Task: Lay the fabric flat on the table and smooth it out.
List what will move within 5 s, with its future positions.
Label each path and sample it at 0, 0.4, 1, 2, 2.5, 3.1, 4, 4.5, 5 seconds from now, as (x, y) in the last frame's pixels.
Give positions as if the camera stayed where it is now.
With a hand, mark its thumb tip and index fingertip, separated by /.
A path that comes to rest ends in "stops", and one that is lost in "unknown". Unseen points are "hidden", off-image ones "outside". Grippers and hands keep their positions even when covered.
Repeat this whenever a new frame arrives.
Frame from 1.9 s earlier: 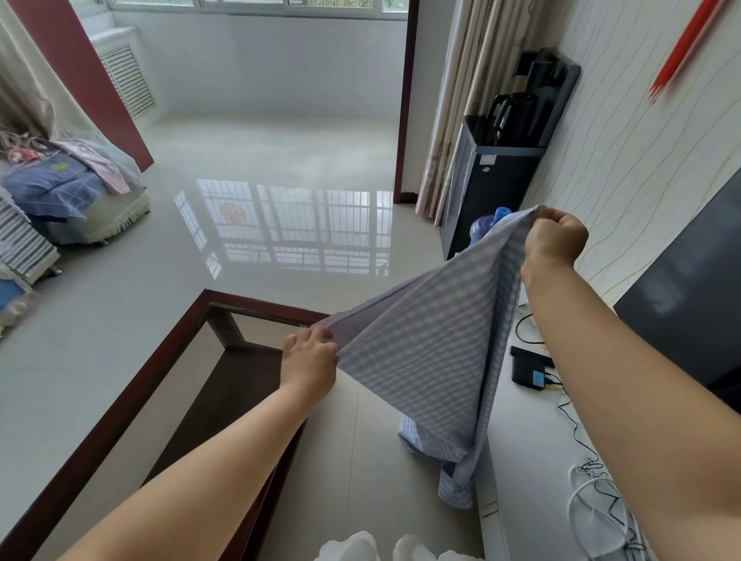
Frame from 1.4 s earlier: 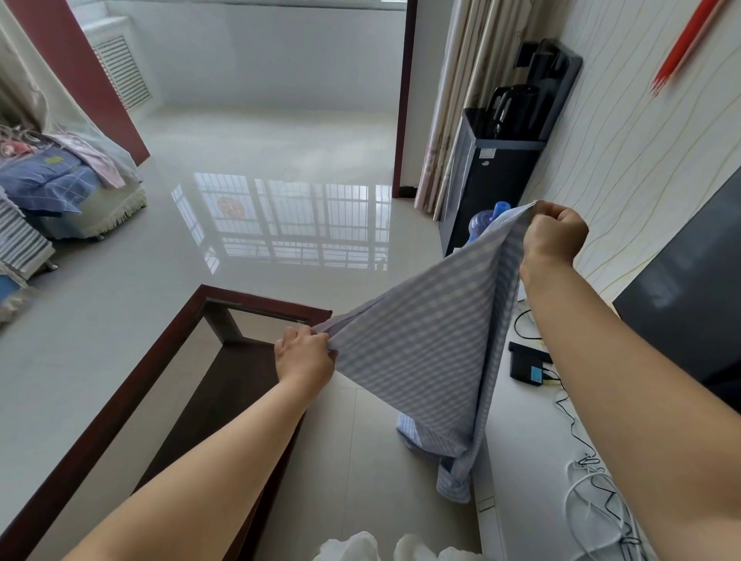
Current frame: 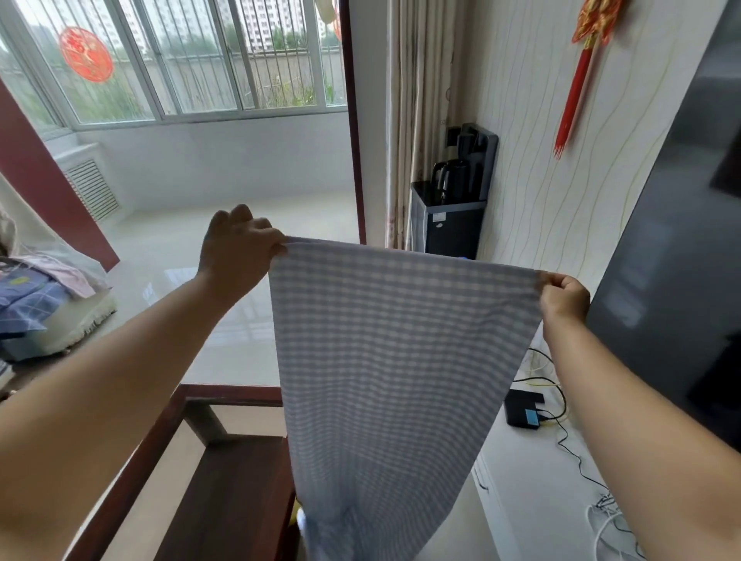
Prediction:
blue and white checked fabric: (391, 376) (387, 358) (360, 337) (303, 230) (186, 382) (111, 533) outside outside outside
left hand: (279, 251)/(275, 251) (263, 237)/(262, 235) (243, 244)/(238, 250) (218, 202)/(204, 175) (12, 403)/(25, 410) outside outside outside outside
right hand: (539, 278)/(536, 276) (539, 247)/(530, 245) (476, 228)/(469, 223) (372, 179)/(370, 178) (254, 367)/(254, 367) outside outside outside outside

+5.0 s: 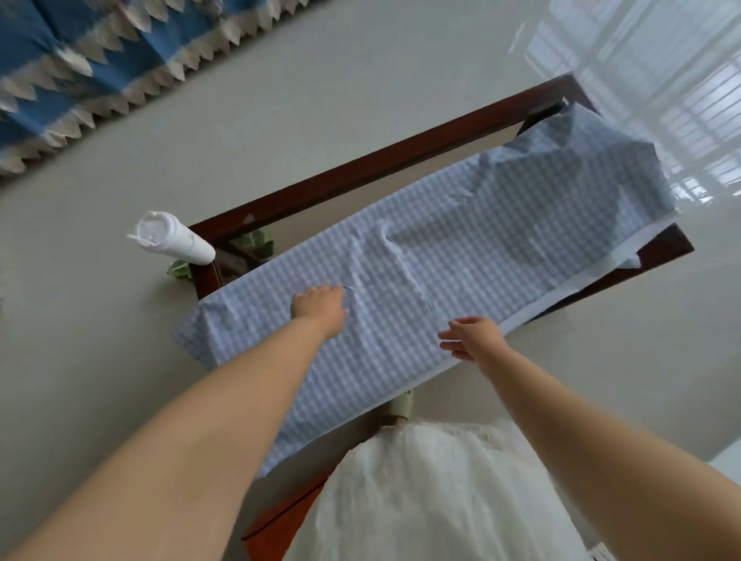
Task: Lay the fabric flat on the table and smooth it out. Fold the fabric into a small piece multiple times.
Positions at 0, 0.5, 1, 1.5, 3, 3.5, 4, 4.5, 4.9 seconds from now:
blue and white checked fabric: (423, 275) (427, 270) (433, 289) (407, 297) (373, 319) (363, 320) (395, 317) stops
left hand: (341, 307)/(331, 293) (494, 337)/(494, 295) (492, 334)/(504, 312) (475, 346)/(491, 325) (371, 372)/(364, 366) (420, 369)/(410, 358) (475, 353)/(473, 327) (491, 351)/(470, 318) (467, 321)/(460, 334)
right hand: (445, 326)/(444, 329) (513, 289)/(520, 297) (524, 308)/(525, 319) (510, 312)/(516, 320) (374, 374)/(374, 373) (486, 346)/(493, 346) (549, 323)/(544, 321) (486, 310)/(484, 305) (488, 329)/(504, 332)

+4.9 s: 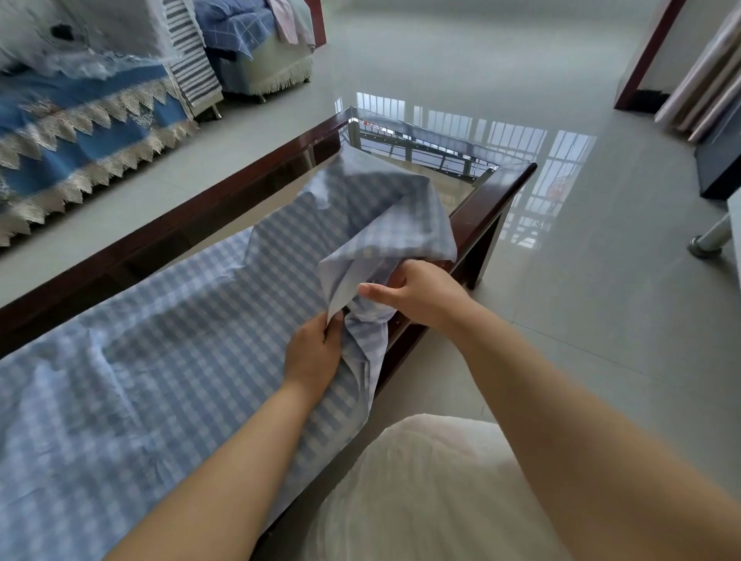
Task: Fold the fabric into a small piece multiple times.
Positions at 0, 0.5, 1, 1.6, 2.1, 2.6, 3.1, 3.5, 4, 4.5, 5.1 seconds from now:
blue and white checked fabric: (208, 359) (211, 360) (230, 349) (239, 346) (225, 349) (213, 347) (232, 330) (227, 317) (225, 329) (223, 316) (226, 322)
left hand: (338, 309)/(341, 338) (321, 318)/(325, 336) (321, 319)/(328, 334) (340, 322)/(335, 303) (328, 320)/(339, 302) (336, 308)/(312, 284) (263, 271)/(260, 225) (274, 265)/(259, 264) (273, 277)/(264, 264) (274, 282)/(270, 275) (259, 266)/(260, 257)
right hand: (356, 287)/(393, 295) (463, 225)/(459, 232) (498, 241)/(498, 256) (487, 207)/(466, 237) (497, 238)/(505, 249) (346, 242)/(345, 232) (256, 266)/(253, 272) (301, 210)/(296, 218) (322, 148)/(317, 189) (316, 144)/(301, 142) (339, 140)/(350, 119)

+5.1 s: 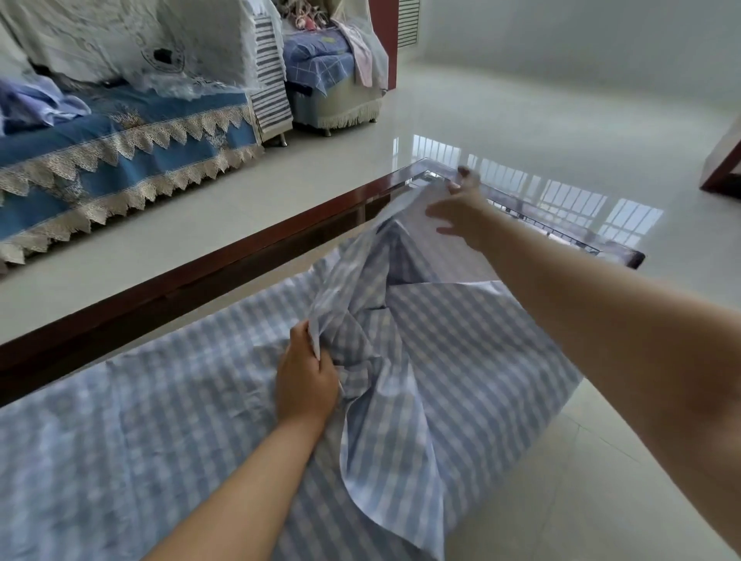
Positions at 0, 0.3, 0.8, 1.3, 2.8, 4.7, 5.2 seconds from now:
blue and white checked fabric: (266, 405) (264, 409) (262, 413) (262, 411) (267, 403) (313, 381) (313, 374)
left hand: (317, 341)/(318, 329) (308, 341)/(314, 334) (308, 338)/(315, 336) (308, 341)/(315, 344) (309, 336)/(316, 331) (405, 272)/(414, 292) (381, 309)/(361, 283)
right hand: (429, 206)/(444, 183) (400, 253)/(407, 257) (389, 281)/(386, 288) (416, 252)/(423, 240) (460, 212)/(450, 248) (454, 217)/(452, 230) unknown

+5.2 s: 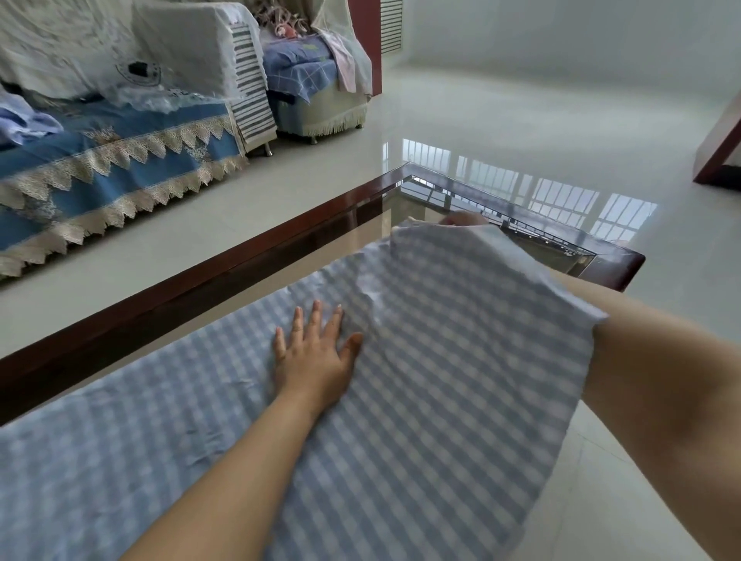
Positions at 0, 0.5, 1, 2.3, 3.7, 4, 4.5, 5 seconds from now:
blue and white checked fabric: (284, 411) (298, 417) (295, 410) (277, 413) (279, 403) (278, 402) (289, 401) (286, 436)
left hand: (357, 333)/(338, 302) (363, 337)/(337, 304) (365, 338)/(338, 305) (363, 337)/(340, 304) (361, 336)/(339, 305) (360, 337)/(339, 305) (352, 332)/(340, 307) (450, 416)/(435, 388)

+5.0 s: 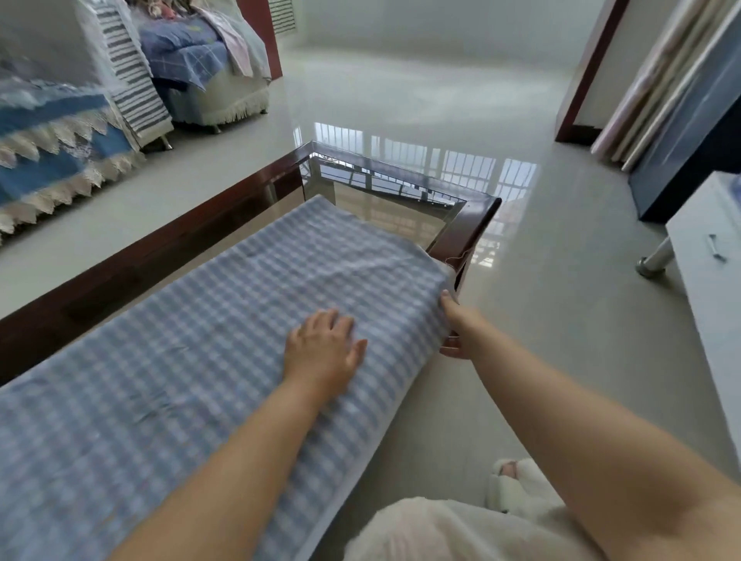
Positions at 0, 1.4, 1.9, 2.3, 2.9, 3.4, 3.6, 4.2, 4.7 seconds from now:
blue and white checked fabric: (226, 382) (230, 386) (220, 397) (202, 423) outside outside outside (44, 557) (168, 421)
left hand: (358, 333)/(347, 318) (423, 401)/(394, 344) (379, 421)/(396, 373) (397, 416)/(363, 367) (114, 465)/(185, 434) outside outside (61, 554)/(44, 526) (229, 359)/(211, 342)
right hand: (440, 285)/(441, 313) (452, 305)/(452, 309) (446, 287)/(431, 324) (449, 308)/(441, 315) (257, 325)/(256, 343) outside (177, 467)/(219, 417) (274, 316)/(284, 325) (362, 229)/(371, 228)

